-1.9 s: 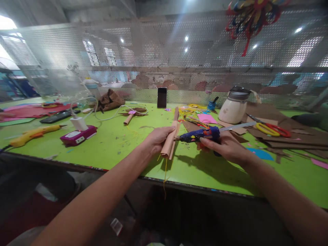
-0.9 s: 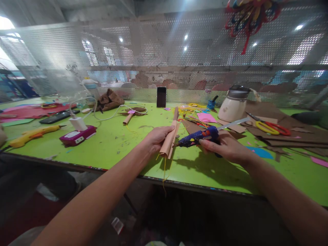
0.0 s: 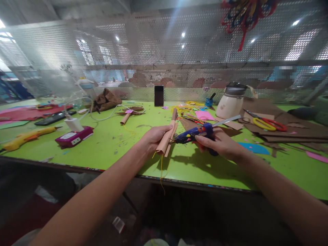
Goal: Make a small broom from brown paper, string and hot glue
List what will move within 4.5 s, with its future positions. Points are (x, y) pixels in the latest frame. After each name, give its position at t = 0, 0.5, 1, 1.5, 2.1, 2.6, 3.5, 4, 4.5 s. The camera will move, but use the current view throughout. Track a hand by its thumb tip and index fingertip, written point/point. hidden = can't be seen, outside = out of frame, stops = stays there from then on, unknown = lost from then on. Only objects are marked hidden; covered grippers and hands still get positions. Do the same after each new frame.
right hand: (196, 139)/(202, 150) (196, 142)/(202, 154) (196, 141)/(201, 154) (197, 143)/(205, 153) (199, 142)/(207, 153) (195, 144)/(203, 157) (197, 142)/(200, 154) (196, 143)/(197, 154) (196, 141)/(195, 152)

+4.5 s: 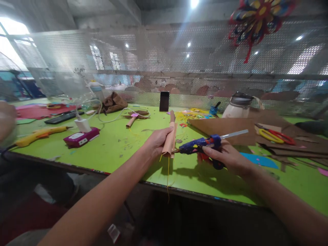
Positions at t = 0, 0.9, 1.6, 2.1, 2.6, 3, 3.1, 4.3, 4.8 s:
blue hot glue gun: (202, 144) (210, 129) (214, 127) (217, 127) (203, 125) (238, 56) (235, 68) (219, 134) (219, 134)
left hand: (174, 128)/(178, 130) (181, 130)/(182, 133) (180, 129)/(181, 132) (176, 127)/(176, 129) (173, 127)/(172, 129) (171, 126)/(170, 128) (172, 126)/(171, 128) (177, 129)/(175, 131) (174, 135)/(171, 136)
right hand: (204, 150)/(201, 160) (210, 131)/(206, 142) (213, 130)/(208, 142) (213, 131)/(212, 134) (211, 128)/(208, 128) (233, 68)/(238, 61) unknown

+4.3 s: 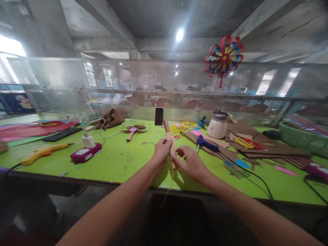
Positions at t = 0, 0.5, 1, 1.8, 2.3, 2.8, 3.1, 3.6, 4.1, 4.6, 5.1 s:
rolled brown paper broom with yellow string: (170, 141) (169, 144) (159, 148) (151, 170) (154, 169) (154, 169) (154, 167) (154, 166) (154, 166) (155, 164) (156, 164)
left hand: (174, 141)/(173, 142) (173, 145)/(170, 146) (169, 151)/(164, 153) (157, 176)/(161, 170) (162, 172)/(163, 173) (160, 171)/(163, 173) (160, 169)/(162, 170) (161, 167)/(167, 166) (167, 174)/(169, 162) (169, 173)/(169, 161) (168, 169)/(169, 161)
right hand: (175, 156)/(176, 156) (177, 160)/(180, 158) (177, 166)/(179, 166) (175, 173)/(175, 177) (173, 174)/(174, 177) (174, 172)/(176, 177) (175, 169)/(176, 174) (173, 166)/(177, 171) (174, 169)/(173, 169) (175, 179)/(172, 164) (175, 178)/(171, 163)

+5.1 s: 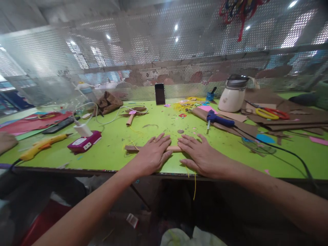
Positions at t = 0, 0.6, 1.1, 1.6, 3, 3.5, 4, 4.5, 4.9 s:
left hand: (172, 153)/(173, 144) (171, 153)/(174, 149) (170, 153)/(172, 150) (161, 151)/(160, 153) (157, 153)/(162, 152) (156, 155)/(162, 154) (155, 155)/(159, 154) stops
right hand: (181, 162)/(176, 146) (184, 157)/(179, 150) (184, 153)/(189, 154) (184, 153)/(189, 154) (213, 136)/(210, 134) (181, 149)/(184, 150) (185, 153)/(185, 153) (188, 156)/(188, 156) (189, 156)/(188, 156)

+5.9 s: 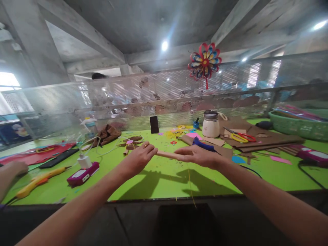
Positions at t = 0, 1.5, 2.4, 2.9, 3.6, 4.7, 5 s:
rolled brown paper broom with yellow string: (158, 153) (157, 165) (155, 179) (155, 180) stops
left hand: (152, 154)/(157, 152) (157, 166)/(162, 168) (153, 181)/(158, 180) (153, 187)/(158, 186) (154, 188)/(159, 186) (169, 190)/(169, 179) (168, 190)/(168, 177)
right hand: (180, 160)/(174, 158) (175, 153)/(182, 161) (176, 177)/(178, 178) (177, 180)/(177, 180) (179, 184)/(178, 183) (176, 183)/(173, 181) (180, 177)/(181, 181)

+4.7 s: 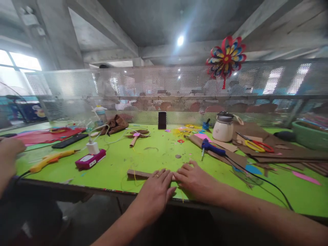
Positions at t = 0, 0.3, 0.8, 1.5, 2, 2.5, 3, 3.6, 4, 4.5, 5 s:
rolled brown paper broom with yellow string: (158, 177) (159, 177) (159, 175) (159, 176) (159, 176) (161, 177) (160, 177) (161, 178) (162, 175) (166, 151) (177, 138)
left hand: (174, 188)/(175, 176) (173, 188)/(174, 175) (182, 176)/(181, 165) (182, 176)/(180, 164) (180, 174)/(180, 161) (162, 177)/(159, 181) (161, 177)/(159, 183) (162, 178)/(160, 183) (160, 175)/(160, 180) (163, 149)/(170, 143) (179, 139)/(182, 142)
right hand: (182, 182)/(179, 180) (187, 177)/(187, 181) (184, 178)/(183, 181) (184, 177)/(185, 182) (184, 177)/(185, 182) (184, 177)/(187, 183) (184, 177)/(188, 183) (186, 177)/(187, 179) (186, 179)/(190, 180) (188, 167)/(191, 175) (189, 157)/(186, 161)

